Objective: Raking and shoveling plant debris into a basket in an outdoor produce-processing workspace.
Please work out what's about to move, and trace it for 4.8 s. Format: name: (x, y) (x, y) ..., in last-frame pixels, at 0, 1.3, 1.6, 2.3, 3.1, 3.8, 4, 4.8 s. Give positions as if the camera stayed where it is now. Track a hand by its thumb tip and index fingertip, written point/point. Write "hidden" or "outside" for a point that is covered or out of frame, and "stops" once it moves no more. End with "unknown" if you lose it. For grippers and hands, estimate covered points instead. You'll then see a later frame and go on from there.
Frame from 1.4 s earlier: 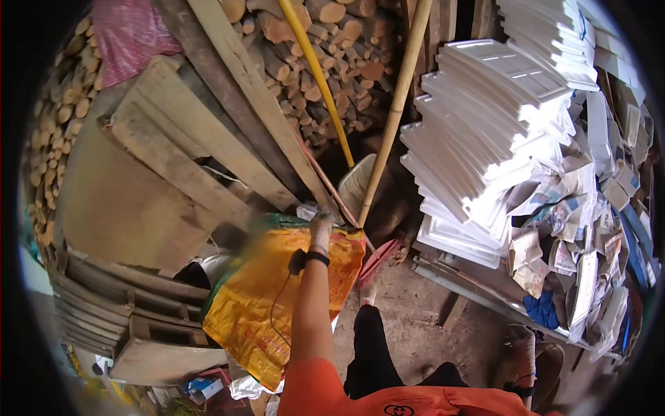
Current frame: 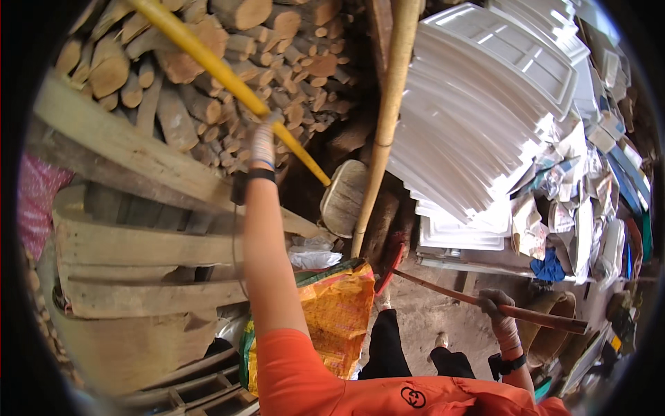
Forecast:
red broom with orange handle: (457, 296) (503, 333) (537, 366) outside outside outside outside outside
right hand: (485, 300)/(482, 295) (545, 371)/(543, 363) (555, 411)/(555, 405) outside outside unknown

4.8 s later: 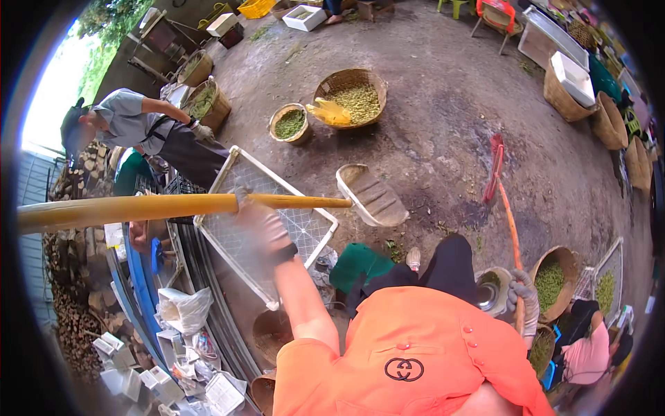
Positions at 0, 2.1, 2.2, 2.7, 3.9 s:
red broom with orange handle: (512, 229) (412, 78) (412, 76) (401, 30) (310, 25)
metal shovel with yellow handle: (275, 202) (292, 180) stops
left hand: (243, 184)/(241, 187) (266, 213)/(276, 221) (270, 213)/(279, 223) (357, 166)/(358, 171) (332, 21)/(335, 23)
right hand: (517, 285)/(518, 271) (433, 76)/(431, 75) (434, 76)/(432, 75) (421, 36)/(418, 37) outside

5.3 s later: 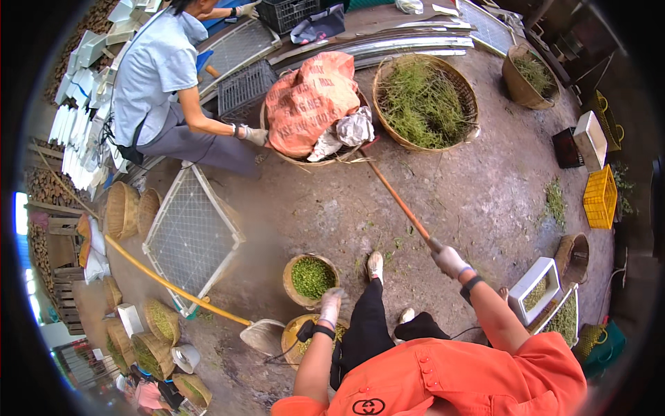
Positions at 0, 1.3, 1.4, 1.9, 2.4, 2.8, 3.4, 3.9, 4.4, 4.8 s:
red broom with orange handle: (400, 203) (401, 248) (391, 213) (383, 211) (384, 183) (397, 226) (450, 249) (480, 221) (495, 249) (483, 243)
large wicker basket of green stems: (424, 102) (424, 102) (424, 102) (424, 102) (424, 102) (424, 102) (424, 102) (424, 102) (424, 102) (441, 102)
left hand: (347, 288)/(347, 287) (445, 295)/(439, 297) (425, 252)/(418, 255) (401, 242)/(396, 250) (398, 218)/(392, 221) (410, 261)/(405, 266) (456, 303)/(447, 306) (472, 258)/(467, 261) (479, 239)/(474, 241) (487, 145)/(480, 131)
right hand: (435, 252)/(435, 248) (477, 343)/(475, 339) (456, 318)/(454, 303) (425, 297)/(426, 281) (422, 278)/(424, 259) (441, 304)/(439, 290) (475, 341)/(477, 332) (485, 302)/(490, 289) (497, 361)/(504, 349) (496, 325)/(494, 338)

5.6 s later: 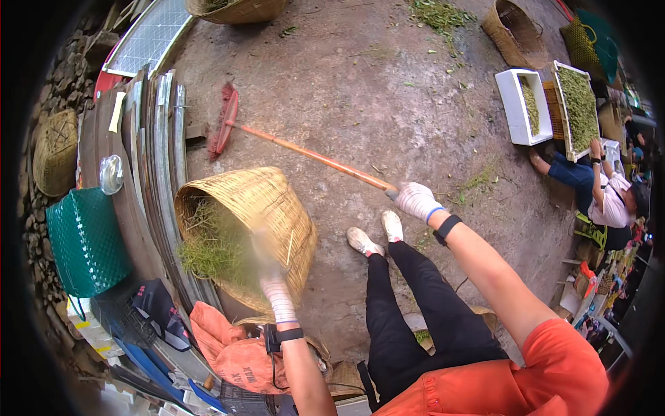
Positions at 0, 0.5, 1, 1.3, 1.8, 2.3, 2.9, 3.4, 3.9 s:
red broom with orange handle: (306, 153) (474, 274) (437, 193) (483, 307) (511, 218) (491, 302) (494, 327) (457, 345) (479, 391)
large wicker basket of green stems: (247, 237) (259, 231) (303, 227) (308, 232) stops
left hand: (275, 260)/(274, 259) (329, 221)/(327, 218) (382, 242)/(374, 231) (418, 292)/(415, 286) (497, 241)/(489, 248) (467, 334)/(461, 328) (471, 337)/(466, 336) (425, 327)/(423, 332) (463, 386)/(460, 388)
right hand: (392, 192)/(403, 194) (526, 361)/(528, 367) (480, 272)/(481, 276) (498, 390)/(496, 396) (495, 317)/(498, 303) (475, 407)/(479, 395) (479, 408)/(485, 401) (458, 410)/(455, 408) outside

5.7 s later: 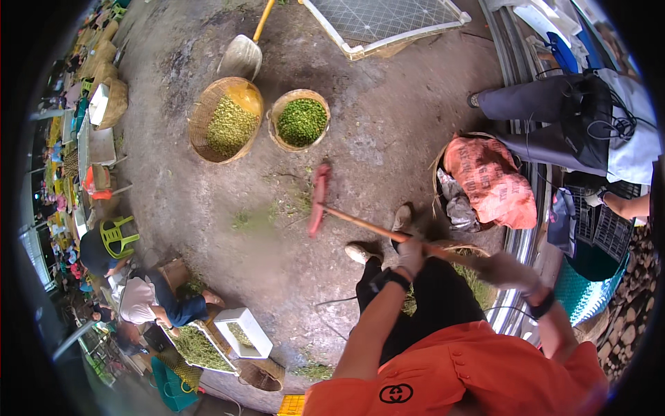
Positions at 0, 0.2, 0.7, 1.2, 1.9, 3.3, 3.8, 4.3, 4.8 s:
red broom with orange handle: (379, 229) (332, 239) (423, 225) (398, 240) (358, 221) (377, 212) (370, 208) (302, 206) (297, 202)
left hand: (419, 241)/(418, 239) (383, 235)/(381, 237) (471, 230)/(471, 235) (441, 263)/(441, 268) (401, 244)/(399, 247) (429, 223)/(431, 226) (431, 220)/(432, 226) (326, 207)/(326, 211) (332, 207)/(333, 212)
right hand: (476, 278)/(463, 260) (442, 273)/(429, 254) (529, 266)/(523, 253) (491, 315)/(485, 297) (450, 303)/(441, 279) (497, 254)/(479, 241) (488, 251)/(474, 235) (370, 217)/(360, 208) (314, 151)/(307, 143)

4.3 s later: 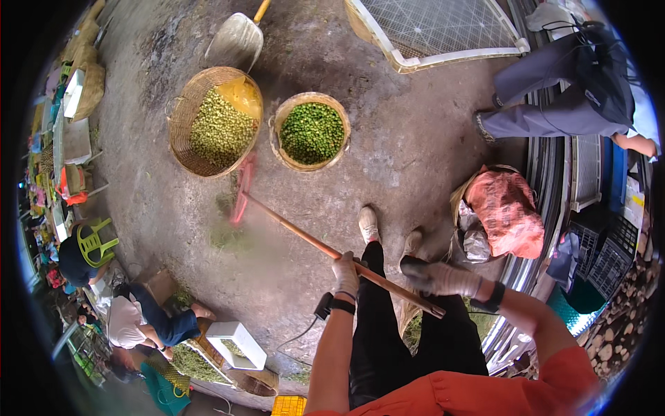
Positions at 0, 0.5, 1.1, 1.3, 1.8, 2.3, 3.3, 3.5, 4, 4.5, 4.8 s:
red broom with orange handle: (322, 248) (318, 245) (309, 219) (305, 224) (318, 224) (312, 248) (316, 247) (320, 248) (317, 249) (318, 236) (365, 217)
bucket of green fruit: (311, 132) (311, 132) (298, 124) (284, 126) (320, 113) (343, 151) (370, 180) (372, 175) stops
left hand: (350, 251)/(350, 255) (363, 259)/(363, 262) (366, 228)/(369, 230) (358, 233)/(361, 236) (373, 244)/(375, 248) (357, 265)/(360, 267) (355, 268)/(361, 269) (359, 268)/(363, 268) (358, 268)/(361, 269) (359, 253)/(360, 263) (412, 265)/(412, 277)
right hand: (417, 287)/(406, 275) (334, 177)/(325, 165) (309, 143)/(315, 148) (286, 147)/(296, 154) (338, 130)/(342, 136) (359, 175)/(361, 180) (399, 178)/(399, 176) (400, 178)/(400, 179) (393, 189)/(392, 190) (418, 319)/(413, 300) (439, 352)/(444, 326)

